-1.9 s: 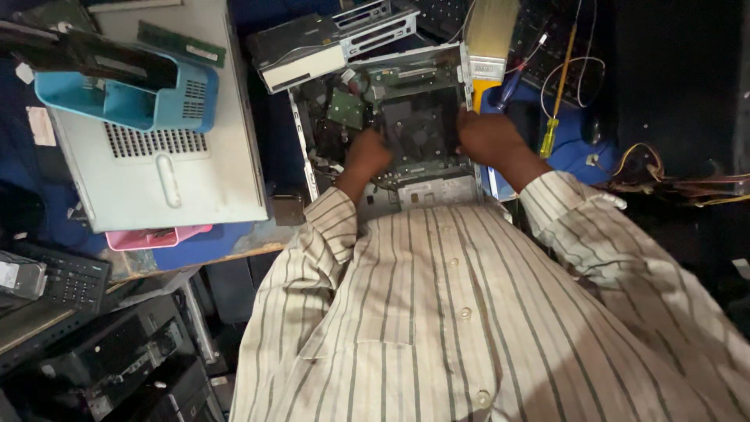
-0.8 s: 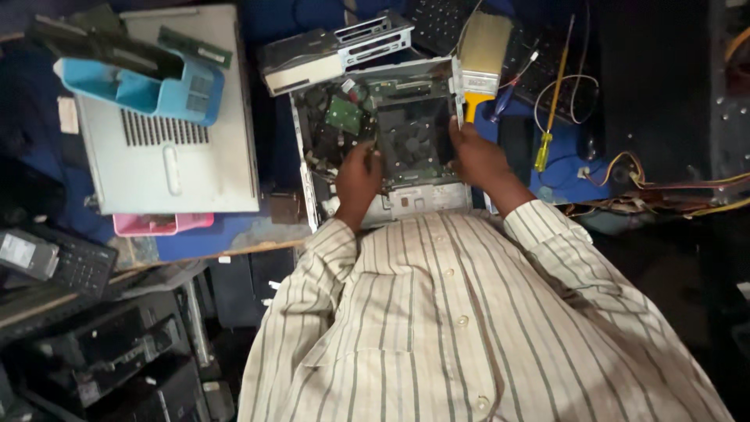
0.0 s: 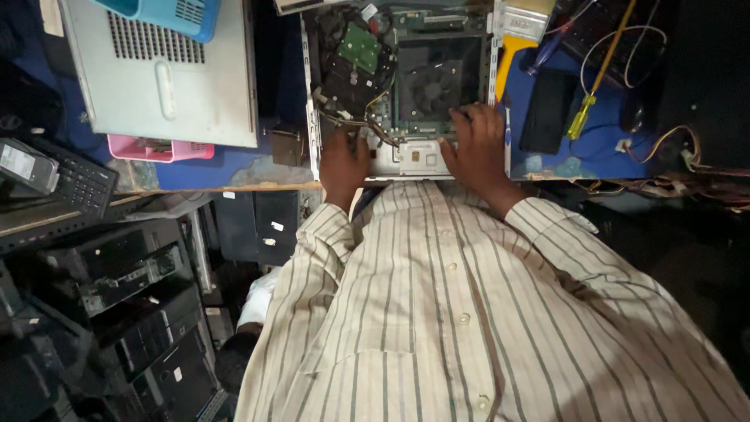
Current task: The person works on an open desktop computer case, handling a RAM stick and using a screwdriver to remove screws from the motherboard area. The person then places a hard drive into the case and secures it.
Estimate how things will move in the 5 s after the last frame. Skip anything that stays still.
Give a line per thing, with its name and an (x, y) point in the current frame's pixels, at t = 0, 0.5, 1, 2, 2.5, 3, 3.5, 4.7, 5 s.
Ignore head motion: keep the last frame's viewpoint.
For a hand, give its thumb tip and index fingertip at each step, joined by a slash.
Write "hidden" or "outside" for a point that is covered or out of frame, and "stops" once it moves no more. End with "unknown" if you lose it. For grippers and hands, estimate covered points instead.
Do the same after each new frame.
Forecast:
yellow and black power cable bundle: (364, 122) (367, 123) (366, 120) (362, 115) (366, 118) (350, 131) (336, 139) (347, 131) (356, 130)
left hand: (361, 138)/(353, 128) (363, 138)/(357, 132) (359, 141)/(356, 130) (363, 143)/(358, 128) (382, 120)/(375, 100) (379, 157)/(377, 156) (355, 144)/(364, 133) (369, 145)/(372, 127) (384, 158)/(388, 140)
right hand: (442, 143)/(454, 112) (442, 142)/(453, 113) (441, 144)/(452, 113) (441, 137)/(453, 108) (443, 140)/(455, 112) (446, 136)/(462, 112) (447, 137)/(462, 112) (476, 129)/(485, 111) (486, 124)/(497, 106)

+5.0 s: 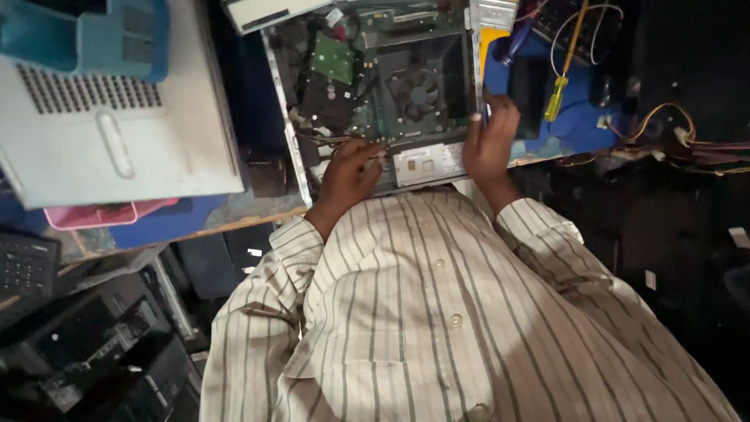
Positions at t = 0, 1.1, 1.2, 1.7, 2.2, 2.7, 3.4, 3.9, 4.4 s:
yellow and black power cable bundle: (350, 142) (370, 129) stops
left hand: (379, 164)/(381, 145) (435, 146)/(438, 142) (437, 145)/(439, 142) (442, 140)/(437, 138) (442, 136)/(440, 134) stops

